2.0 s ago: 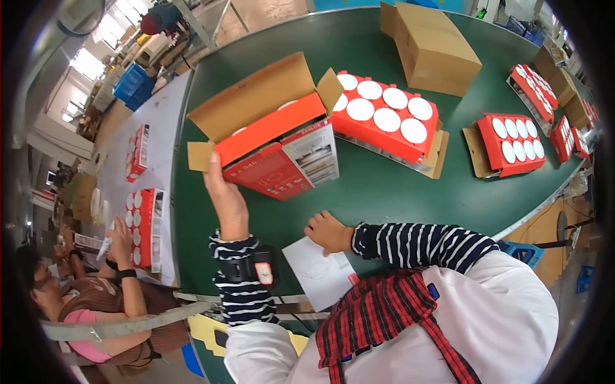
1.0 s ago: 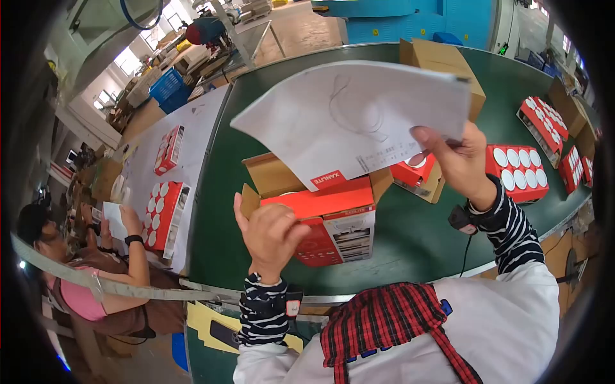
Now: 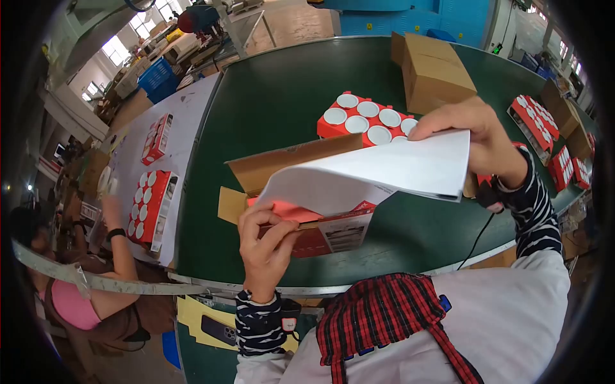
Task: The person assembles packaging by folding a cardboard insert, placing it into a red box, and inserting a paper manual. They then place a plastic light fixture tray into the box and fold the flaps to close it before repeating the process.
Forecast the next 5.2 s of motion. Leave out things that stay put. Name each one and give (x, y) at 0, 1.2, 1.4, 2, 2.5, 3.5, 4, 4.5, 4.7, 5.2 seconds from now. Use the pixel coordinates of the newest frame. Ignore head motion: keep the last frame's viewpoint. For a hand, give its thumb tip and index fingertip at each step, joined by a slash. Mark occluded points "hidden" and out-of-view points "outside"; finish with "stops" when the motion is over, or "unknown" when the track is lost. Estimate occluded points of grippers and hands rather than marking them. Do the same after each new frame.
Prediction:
red product box: (307, 216) (312, 214) (305, 214) (314, 210) (321, 209) (310, 226) (312, 214) (322, 210) (319, 217) (313, 215)
white paper manual: (365, 178) (302, 200) (296, 208) (306, 220) (318, 218) hidden hidden hidden hidden hidden
left hand: (291, 233)/(290, 223) (268, 221)/(217, 196) (263, 216)/(219, 189) (256, 214)/(266, 182) (250, 219)/(261, 184) (247, 229)/(251, 198) (264, 221)/(241, 195) (273, 220)/(255, 196) (277, 230)/(270, 207) (275, 244)/(278, 225)
right hand: (436, 148)/(416, 140) (348, 191)/(341, 173) (339, 201)/(333, 186) (354, 214)/(348, 201) (368, 206)/(365, 199) (331, 231)/(329, 221) (365, 189)/(352, 165) (354, 186)/(343, 167) (362, 221)/(341, 197) (361, 214)/(336, 207)

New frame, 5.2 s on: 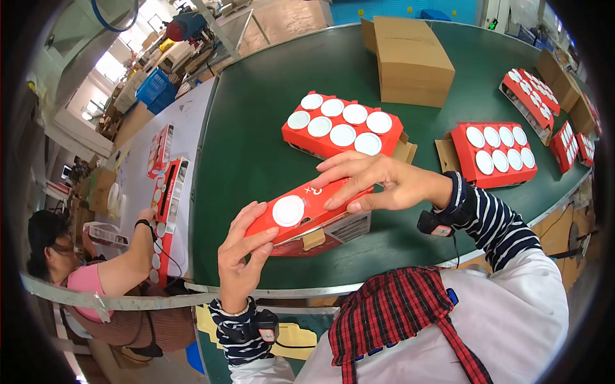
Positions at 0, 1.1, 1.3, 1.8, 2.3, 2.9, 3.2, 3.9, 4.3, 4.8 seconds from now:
red product box: (307, 216) (299, 226) (298, 225) (299, 226) (299, 228) (294, 225) (298, 240) (301, 214) (298, 224) (302, 233)
left hand: (275, 246)/(276, 228) (299, 250)/(286, 238) (309, 253)/(300, 246) (309, 252)/(303, 249) (310, 253)/(304, 251) (296, 262)/(219, 208) (299, 276)/(232, 212) (305, 259)/(289, 251) (320, 270)/(307, 266) (305, 280)/(305, 271)
right hand: (353, 212)/(328, 207) (323, 252)/(326, 237) (322, 241)/(334, 229) (331, 240)/(323, 218) (335, 245)/(323, 225) (337, 239)/(303, 194) (347, 251)/(308, 210) (355, 218)/(337, 194) (336, 228)/(320, 200) (348, 227)/(323, 201)

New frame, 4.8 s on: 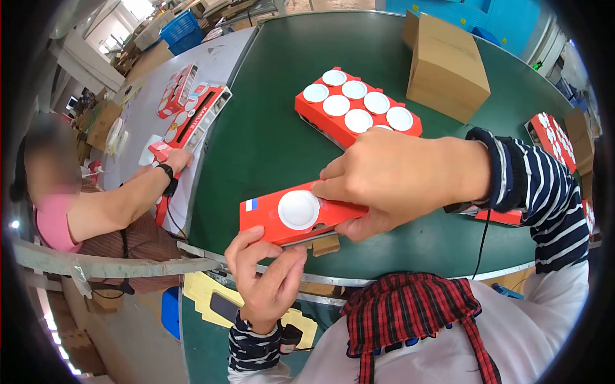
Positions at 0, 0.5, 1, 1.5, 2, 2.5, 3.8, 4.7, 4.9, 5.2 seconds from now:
red product box: (307, 213) (307, 212) (302, 217) (303, 220) (299, 216) (304, 213) (315, 212) (267, 169) (247, 67) (257, 66)
left hand: (298, 260)/(301, 252) (293, 257)/(290, 254) (295, 259)/(297, 260) (306, 267)/(296, 259) (300, 267)/(299, 253) (290, 253)/(260, 235) (341, 252)/(339, 248) (260, 214)/(222, 147) (255, 84)/(237, 42) (259, 72)/(251, 53)
right hand: (356, 220)/(337, 187) (359, 221)/(331, 199) (364, 225)/(332, 211) (367, 227)/(332, 216) (366, 227)/(324, 217) (386, 219)/(346, 214) (367, 226)/(368, 190) (463, 234)/(457, 211) (469, 242)/(461, 231) (488, 257)/(483, 251)

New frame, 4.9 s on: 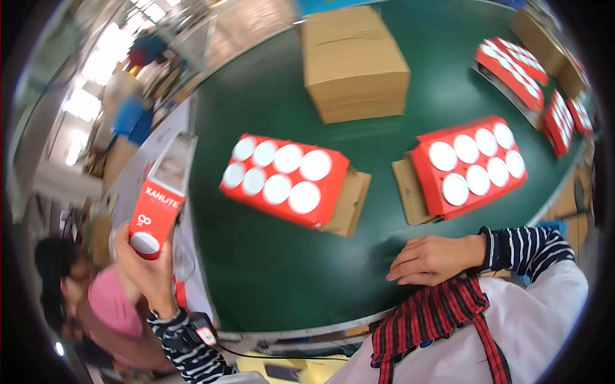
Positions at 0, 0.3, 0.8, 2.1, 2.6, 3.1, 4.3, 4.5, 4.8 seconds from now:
red product box: (163, 197) (186, 162) (193, 163) stops
red tray of eight white light fixtures: (471, 165) (471, 165) (471, 165) (473, 87) (450, 92) stops
red product box: (411, 192) (411, 192) (411, 192) (411, 192) (411, 192) (498, 185) (567, 137) (558, 140) (527, 148)
white paper manual: hidden hidden hidden hidden hidden hidden (406, 193) (389, 189) (516, 163)
left hand: (160, 238)/(129, 224) (185, 177)/(169, 167) (285, 202)/(273, 194) (443, 79)/(424, 78) (404, 168)/(398, 162) (476, 232)/(465, 222) (407, 198)/(390, 192) (422, 197)/(397, 188) (464, 234)/(450, 226)
right hand: (405, 283)/(392, 275) (457, 266)/(451, 258) (537, 184)/(532, 185) (509, 69)/(504, 63) (511, 103)/(506, 97) (537, 155)/(525, 136) unknown

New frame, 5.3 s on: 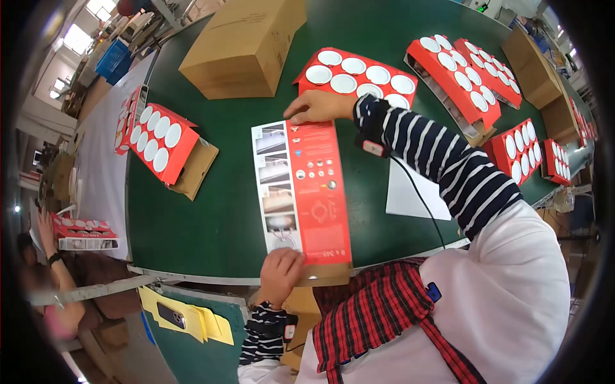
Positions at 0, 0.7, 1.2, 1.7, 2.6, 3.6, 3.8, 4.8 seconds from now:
red tray of eight white light fixtures: (357, 80) (357, 80) (357, 80) (357, 80) (363, 91) (402, 169) (407, 181) (392, 215)
red product box: (303, 192) (299, 164) (303, 152) (325, 134) (282, 110) (281, 116) (281, 116) (295, 124)
left hand: (301, 266)/(305, 256) (332, 237)/(320, 227) (304, 220)/(290, 212) (303, 212)/(287, 208) (284, 178)/(284, 188) (389, 218)/(385, 209) (372, 232)/(367, 222) (303, 171)/(298, 166)
right hand: (298, 126)/(289, 116) (366, 208)/(346, 189) (356, 195)/(350, 190) (384, 156)/(377, 154) (382, 75)/(382, 68) (441, 161)/(427, 156) (443, 178)/(429, 172) (424, 202)/(406, 195)

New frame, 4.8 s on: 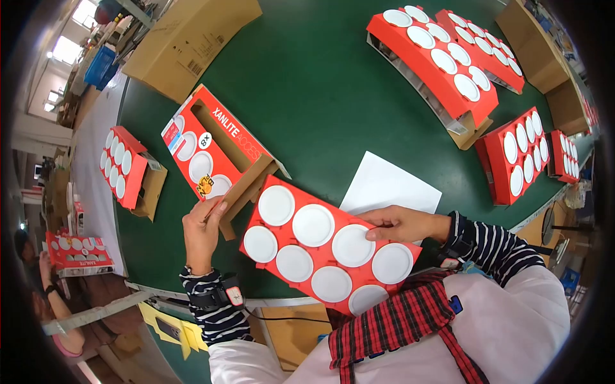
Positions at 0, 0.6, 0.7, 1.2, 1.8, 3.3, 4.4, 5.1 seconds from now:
red tray of eight white light fixtures: (327, 250) (329, 237) (328, 237) (324, 249) (333, 250) (351, 258) (346, 250) (354, 259)
red product box: (213, 149) (216, 168) (217, 165) (223, 169) (235, 175) (246, 171) (248, 158) (251, 169)
left hand: (220, 204)/(218, 197) (246, 225)/(243, 216) (243, 222)/(242, 214) (237, 229)/(235, 220) (258, 243)/(259, 231) (264, 254)/(246, 242) (245, 232)/(235, 221) (252, 241)/(248, 234)
right hand: (366, 237)/(348, 223) (376, 225)/(360, 212) (375, 225)/(358, 212) (371, 238)/(353, 220) (376, 240)/(361, 224) (332, 186)/(317, 180) (329, 182)/(317, 175) (360, 208)/(347, 203)

